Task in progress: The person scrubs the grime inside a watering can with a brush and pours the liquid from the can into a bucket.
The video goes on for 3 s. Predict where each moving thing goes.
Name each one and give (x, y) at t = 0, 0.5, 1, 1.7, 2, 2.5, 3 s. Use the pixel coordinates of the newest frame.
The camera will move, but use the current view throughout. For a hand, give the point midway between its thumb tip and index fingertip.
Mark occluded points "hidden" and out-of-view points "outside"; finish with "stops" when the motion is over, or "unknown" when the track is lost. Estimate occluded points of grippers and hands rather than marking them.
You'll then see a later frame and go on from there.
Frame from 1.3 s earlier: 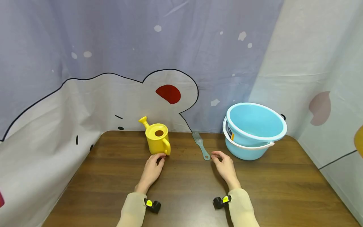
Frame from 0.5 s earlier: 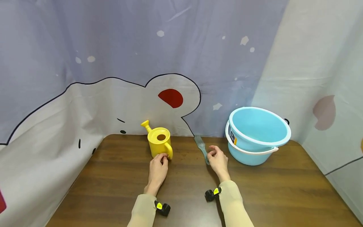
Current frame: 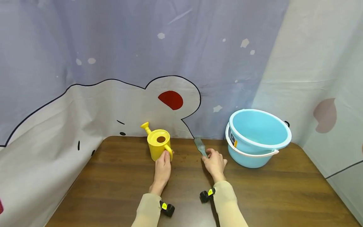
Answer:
yellow watering can: (159, 145) (160, 145) (160, 145) (163, 147) (165, 147) (169, 148) (177, 152)
gray-green scrub brush: (202, 149) (200, 151) (198, 152) (204, 154) (207, 152) (210, 147) (207, 148)
left hand: (170, 152) (172, 150) (172, 150) (175, 153) (175, 154) (177, 157) (185, 163)
right hand: (203, 153) (203, 157) (204, 159) (211, 157) (215, 154) (217, 148) (212, 148)

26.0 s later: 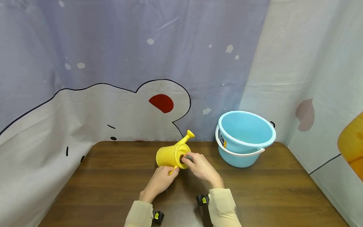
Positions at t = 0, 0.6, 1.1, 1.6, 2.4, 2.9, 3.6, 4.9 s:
right hand: (183, 159) (189, 156) (186, 157) (182, 159) (190, 155) (184, 159) (191, 155) (188, 157)

